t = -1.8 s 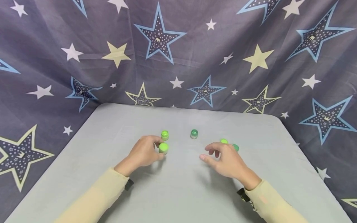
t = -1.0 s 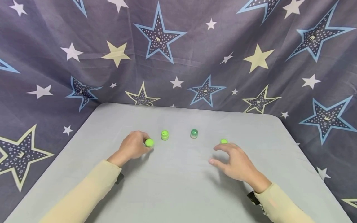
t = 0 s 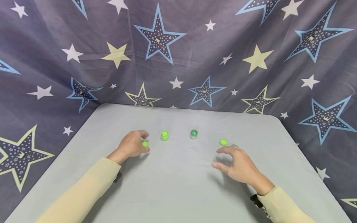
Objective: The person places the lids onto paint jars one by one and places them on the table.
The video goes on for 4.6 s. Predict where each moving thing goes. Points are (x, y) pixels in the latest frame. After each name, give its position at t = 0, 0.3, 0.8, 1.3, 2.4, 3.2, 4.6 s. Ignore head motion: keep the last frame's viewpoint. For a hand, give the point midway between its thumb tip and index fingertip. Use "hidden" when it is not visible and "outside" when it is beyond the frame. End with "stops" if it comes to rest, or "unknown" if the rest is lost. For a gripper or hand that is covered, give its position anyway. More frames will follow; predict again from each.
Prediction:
lime green paint jar with label: (165, 136) (165, 136) (165, 136) (165, 136) (165, 135) (167, 136) (175, 146)
left hand: (144, 142) (151, 137) (157, 132) (160, 132) (161, 137) (163, 138) (172, 148)
right hand: (210, 157) (211, 155) (211, 155) (211, 156) (211, 158) (213, 154) (215, 148)

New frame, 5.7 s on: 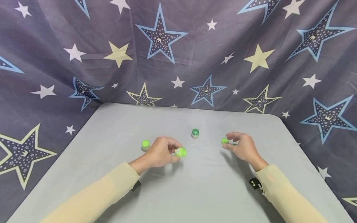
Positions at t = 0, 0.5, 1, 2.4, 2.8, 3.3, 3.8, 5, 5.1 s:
lime green lid: (225, 141) (225, 141) (225, 141) (225, 141) (225, 140) (222, 140) (217, 142) (207, 146) (206, 146)
right hand: (220, 139) (220, 139) (220, 140) (220, 140) (220, 139) (217, 139) (211, 142) (201, 146) (200, 147)

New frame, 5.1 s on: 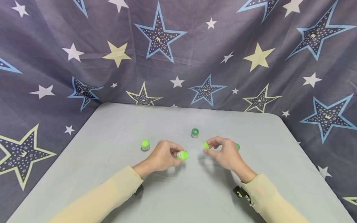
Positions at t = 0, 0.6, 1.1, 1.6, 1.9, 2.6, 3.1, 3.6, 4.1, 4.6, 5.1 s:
lime green paint jar with label: (182, 155) (184, 155) (185, 155) (186, 156) (186, 157) (188, 157) stops
lime green lid: (206, 146) (202, 149) (199, 152) (197, 153) (196, 154) (195, 155) stops
left hand: (178, 157) (180, 156) (181, 157) (183, 159) (183, 159) (185, 158) (185, 159) stops
right hand: (200, 146) (196, 149) (194, 152) (192, 153) (191, 154) (191, 155) (191, 156) stops

